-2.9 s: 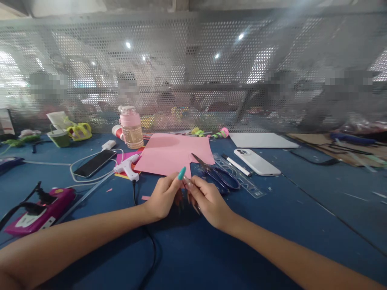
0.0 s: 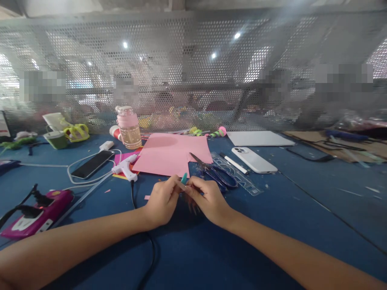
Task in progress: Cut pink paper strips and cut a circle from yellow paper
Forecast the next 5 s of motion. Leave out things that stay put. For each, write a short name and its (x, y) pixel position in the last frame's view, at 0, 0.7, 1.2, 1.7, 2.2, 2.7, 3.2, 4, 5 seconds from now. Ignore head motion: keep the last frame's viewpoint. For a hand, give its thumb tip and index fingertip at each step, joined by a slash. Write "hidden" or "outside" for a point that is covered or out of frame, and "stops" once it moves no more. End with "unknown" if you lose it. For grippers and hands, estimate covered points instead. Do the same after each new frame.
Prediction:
pink paper strip: (183, 187) (184, 186) (185, 186) (183, 184) (184, 185) (181, 182) (183, 183) (189, 191) (186, 203)
left hand: (179, 184)/(180, 193) (179, 181)/(177, 190) (179, 182)/(178, 191) (179, 179)/(177, 188) (180, 179)/(181, 189) (176, 176)/(175, 186) (179, 176)/(179, 187) (186, 181)/(181, 192) (188, 192)/(185, 201)
right hand: (182, 185)/(189, 197) (186, 176)/(187, 192) (191, 173)/(194, 190) (188, 174)/(192, 190) (185, 177)/(187, 192) (188, 175)/(189, 189) (184, 179)/(190, 193) (185, 197)/(191, 194) (188, 207)/(191, 202)

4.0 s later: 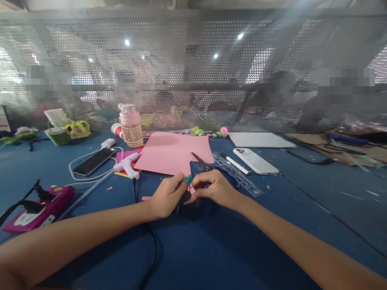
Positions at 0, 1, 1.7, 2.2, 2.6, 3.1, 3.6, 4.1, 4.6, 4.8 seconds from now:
pink paper strip: (191, 190) (188, 201) (185, 179) (185, 180) (185, 184) stops
left hand: (189, 180)/(183, 191) (190, 191)/(188, 199) (183, 172)/(181, 182) (182, 175)/(180, 184) (185, 179)/(183, 186) stops
right hand: (188, 196)/(193, 193) (191, 206)/(194, 201) (190, 172)/(187, 187) (189, 176)/(190, 188) (187, 177)/(190, 190) (195, 171)/(190, 186) (187, 177)/(192, 191) (186, 177)/(192, 193) (191, 174)/(191, 190) (188, 176)/(191, 191)

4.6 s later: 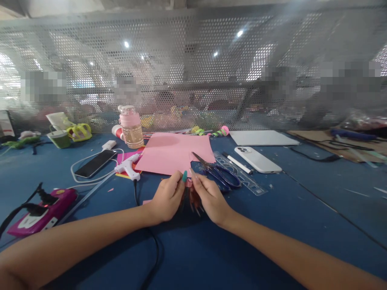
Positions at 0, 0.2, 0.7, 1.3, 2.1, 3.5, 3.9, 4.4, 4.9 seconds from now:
pink paper strip: (189, 183) (188, 184) (187, 186) (188, 183) (186, 183) (186, 181) (175, 193) (224, 197) (212, 207)
left hand: (184, 179)/(183, 188) (185, 179)/(183, 188) (184, 180)/(183, 189) (184, 179)/(182, 188) (184, 181)/(183, 188) (182, 177)/(181, 185) (192, 171)/(188, 181) (192, 176)/(188, 185) (193, 178)/(185, 186)
right hand: (191, 174)/(191, 190) (188, 177)/(192, 191) (185, 181)/(192, 192) (191, 175)/(191, 190) (186, 180)/(193, 195) (189, 176)/(192, 189) (192, 171)/(196, 183) (186, 176)/(189, 189) (186, 191)/(186, 191)

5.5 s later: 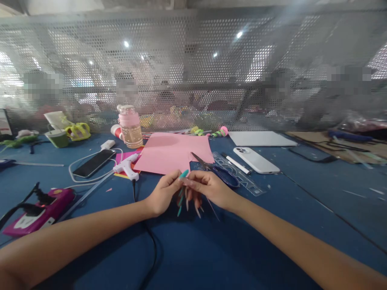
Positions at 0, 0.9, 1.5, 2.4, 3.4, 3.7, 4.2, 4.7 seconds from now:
pink paper strip: (209, 201) (207, 205) (206, 203) (185, 179) (202, 202) (189, 176) (204, 205) (190, 183)
right hand: (184, 181)/(187, 190) (181, 185)/(192, 189) (185, 179)/(189, 187) (187, 175)/(188, 183) (185, 177)/(189, 185) (187, 177)/(189, 186) (184, 177)/(190, 188) (189, 172)/(189, 185)

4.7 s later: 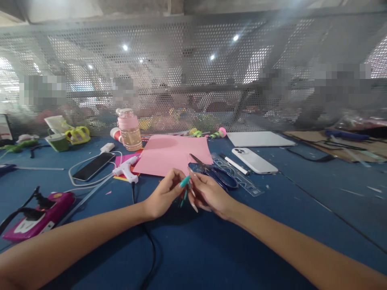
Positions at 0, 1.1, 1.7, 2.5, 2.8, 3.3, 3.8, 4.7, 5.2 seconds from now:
left hand: (188, 182)/(184, 183) (185, 181)/(180, 175) (181, 181)/(182, 168) (186, 187)/(193, 178) (185, 185)/(193, 176) (175, 182)/(178, 188) (181, 188)/(182, 193) (187, 192)/(185, 196) (188, 191)/(183, 198)
right hand: (187, 174)/(188, 187) (186, 178)/(185, 193) (184, 177)/(186, 190) (182, 179)/(179, 189) (183, 183)/(178, 189) (182, 182)/(185, 192) (183, 180)/(186, 193) (182, 188)/(187, 199) (182, 189)/(189, 201)

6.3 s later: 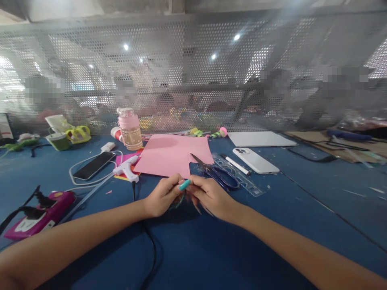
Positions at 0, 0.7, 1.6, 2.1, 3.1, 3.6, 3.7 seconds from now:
pink paper strip: (183, 182) (183, 182) (185, 181) (185, 178) (186, 187) (185, 191) (185, 192)
left hand: (187, 183)/(181, 192) (184, 184)/(181, 191) (185, 181)/(185, 165) (184, 181)/(184, 168) (188, 195)/(187, 194) (187, 197)/(186, 198) (188, 197)/(184, 195)
right hand: (184, 185)/(188, 196) (185, 184)/(187, 195) (184, 179)/(185, 190) (185, 179)/(185, 188) (185, 186)/(189, 194) (181, 194)/(194, 197) (182, 192)/(194, 199)

